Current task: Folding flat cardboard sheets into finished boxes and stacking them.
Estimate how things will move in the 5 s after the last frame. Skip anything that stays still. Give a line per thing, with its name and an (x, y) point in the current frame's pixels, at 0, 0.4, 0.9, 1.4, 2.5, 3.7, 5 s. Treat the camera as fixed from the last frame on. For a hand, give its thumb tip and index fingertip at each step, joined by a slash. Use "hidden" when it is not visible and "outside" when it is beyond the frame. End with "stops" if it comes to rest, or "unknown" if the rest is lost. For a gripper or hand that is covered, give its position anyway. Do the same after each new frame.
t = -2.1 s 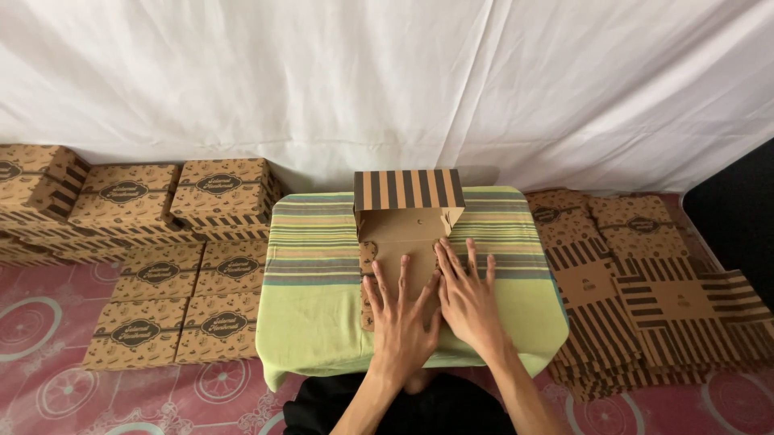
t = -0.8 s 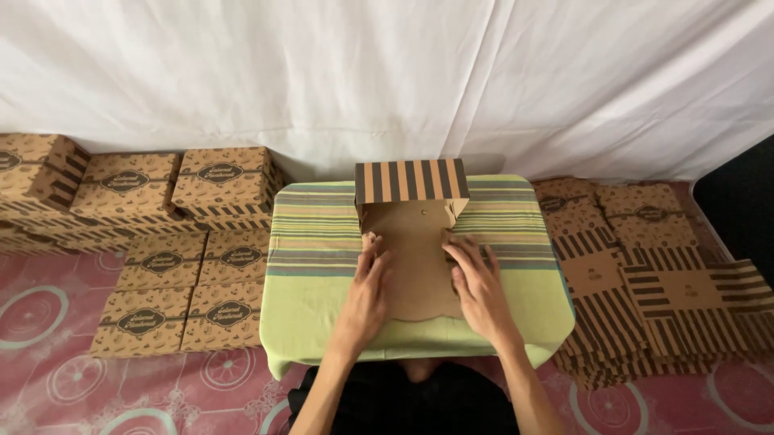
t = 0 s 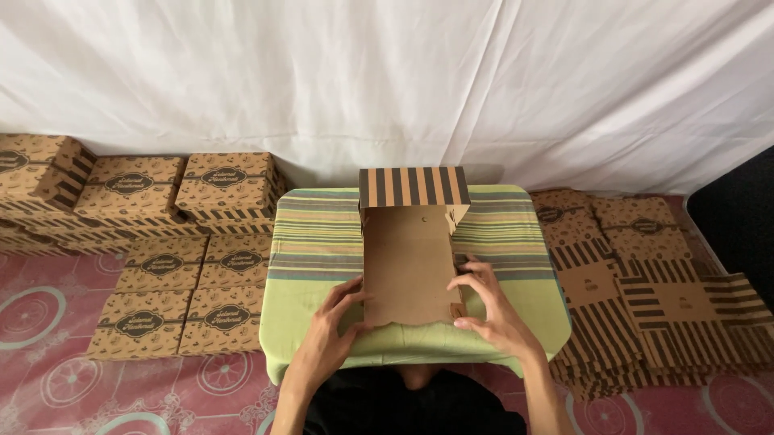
left hand: (365, 329)/(372, 297) (368, 303)/(372, 289) (375, 301)/(371, 288) (358, 290)/(366, 261) (370, 291)/(363, 260) stops
right hand: (448, 329)/(451, 293) (457, 302)/(453, 302) (457, 288)/(451, 274) (371, 302)/(365, 287) (367, 302)/(368, 289) (368, 302)/(365, 287) (377, 295)/(372, 306)

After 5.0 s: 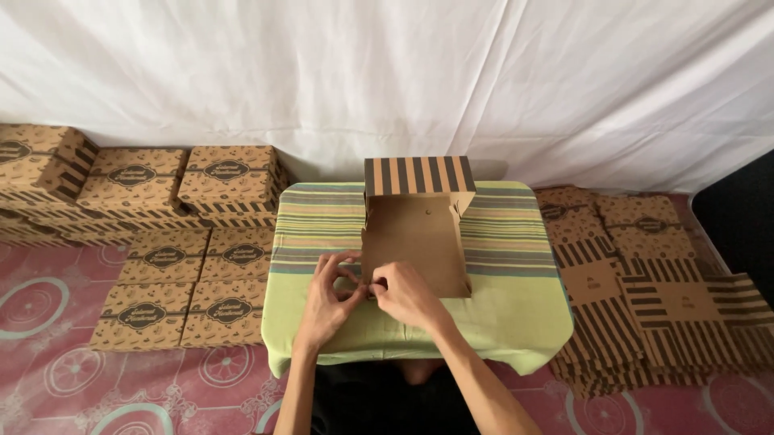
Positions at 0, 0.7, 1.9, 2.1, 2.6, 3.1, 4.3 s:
left hand: (366, 288)/(361, 253) (368, 292)/(373, 286) (371, 290)/(374, 274) (441, 299)/(435, 287) (463, 298)/(448, 279) (456, 297)/(452, 280) (456, 292)/(454, 294)
right hand: (379, 290)/(374, 300) (379, 286)/(377, 293) (464, 283)/(464, 271) (464, 284)/(464, 269) (470, 282)/(461, 275) (458, 296)/(454, 281) (458, 294)/(459, 281)

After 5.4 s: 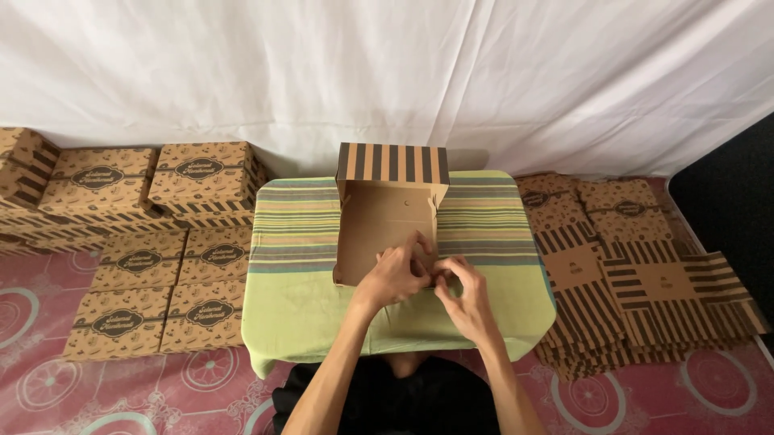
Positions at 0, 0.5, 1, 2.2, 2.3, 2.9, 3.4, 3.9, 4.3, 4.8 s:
brown printed cardboard box: (389, 217) (390, 216) (402, 212) (422, 222) (420, 224) (412, 220) (401, 244) (395, 254) (391, 252) (388, 237)
left hand: (426, 280)/(427, 255) (380, 266)/(387, 258) (381, 285)/(381, 286) (315, 249)/(312, 234) (340, 259)/(309, 223) (359, 281)/(334, 230) (358, 281)/(336, 234) (356, 283)/(334, 240) (358, 284)/(338, 242) (351, 270)/(334, 236)
right hand: (436, 279)/(427, 277) (433, 275)/(432, 285) (459, 284)/(478, 233) (520, 184)/(502, 175) (507, 168)/(492, 163) (474, 153)/(476, 145) (459, 245)/(447, 195) (426, 302)/(424, 262) (417, 295)/(418, 255) (429, 225)/(429, 195)

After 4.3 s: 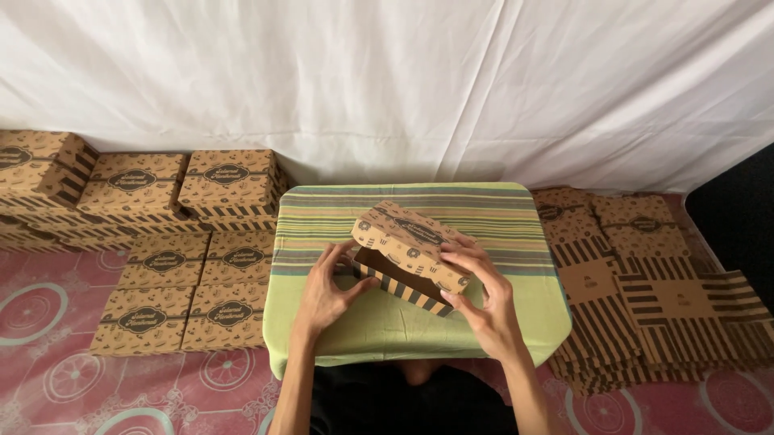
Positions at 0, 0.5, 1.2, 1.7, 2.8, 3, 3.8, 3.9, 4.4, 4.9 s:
brown printed cardboard box: (412, 254) (410, 239) (412, 230) (414, 221) (412, 230) (412, 229) (407, 238) stops
left hand: (379, 284)/(361, 243) (373, 270)/(357, 237) (371, 269)/(360, 240) (372, 271)/(361, 241) (373, 271)/(360, 241) (371, 271)/(358, 241) (367, 270)/(353, 241) (365, 271)/(349, 239) (360, 269)/(354, 236) (342, 275)/(355, 237)
right hand: (438, 295)/(439, 256) (450, 228)/(450, 200) (457, 204)/(459, 194) (459, 178)/(464, 174) (469, 189)/(454, 191) (469, 188)/(456, 194) (453, 280)/(452, 238) (448, 286)/(449, 243) (450, 273)/(447, 247) (452, 275)/(451, 247)

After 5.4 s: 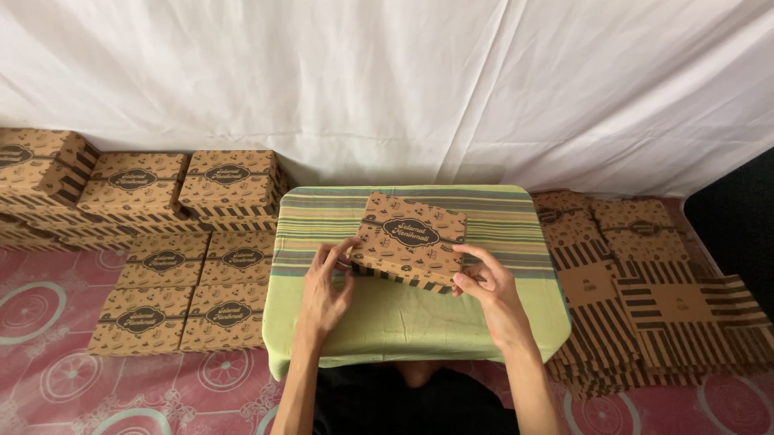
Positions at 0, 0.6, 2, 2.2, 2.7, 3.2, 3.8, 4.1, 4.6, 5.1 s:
brown printed cardboard box: (409, 240) (408, 241) (407, 252) (408, 253) (405, 249) (187, 250) (223, 250) stops
left hand: (346, 276)/(361, 237) (342, 273)/(361, 242) (375, 231)/(373, 197) (370, 231)/(355, 216) (391, 274)/(353, 249) (148, 269)/(125, 280) (221, 253)/(167, 246) (229, 256)/(198, 246) (289, 237)/(268, 225) (320, 244)/(296, 224)
right hand: (454, 277)/(455, 246) (441, 266)/(452, 228) (444, 266)/(443, 218) (450, 269)/(449, 224) (449, 260)/(448, 217) (438, 264)/(422, 258) (427, 268)/(422, 260) (427, 269)/(420, 258) (429, 268)/(425, 256) (441, 265)/(434, 253)

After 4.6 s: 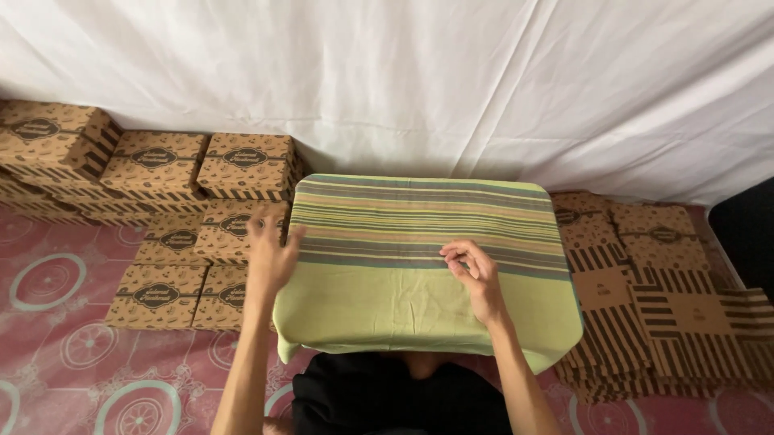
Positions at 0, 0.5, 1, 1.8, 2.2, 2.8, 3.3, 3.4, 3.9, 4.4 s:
flat striped cardboard sheet: (682, 291) (682, 291) (682, 291) (682, 291) (682, 291) (682, 291) (682, 291) (702, 304) (711, 303) (735, 300)
left hand: (307, 222)/(286, 208) (337, 231)/(314, 210) (340, 232)/(316, 211) (339, 232)/(315, 213) (336, 232)/(314, 205) stops
right hand: (446, 263)/(442, 250) (457, 260)/(451, 247) (641, 327)/(650, 321) (649, 352)/(703, 339) (657, 348)/(682, 341) (668, 361)/(687, 333) (659, 360)/(679, 326) (657, 362)/(674, 321) (702, 352)/(716, 344) (733, 338)/(741, 315)

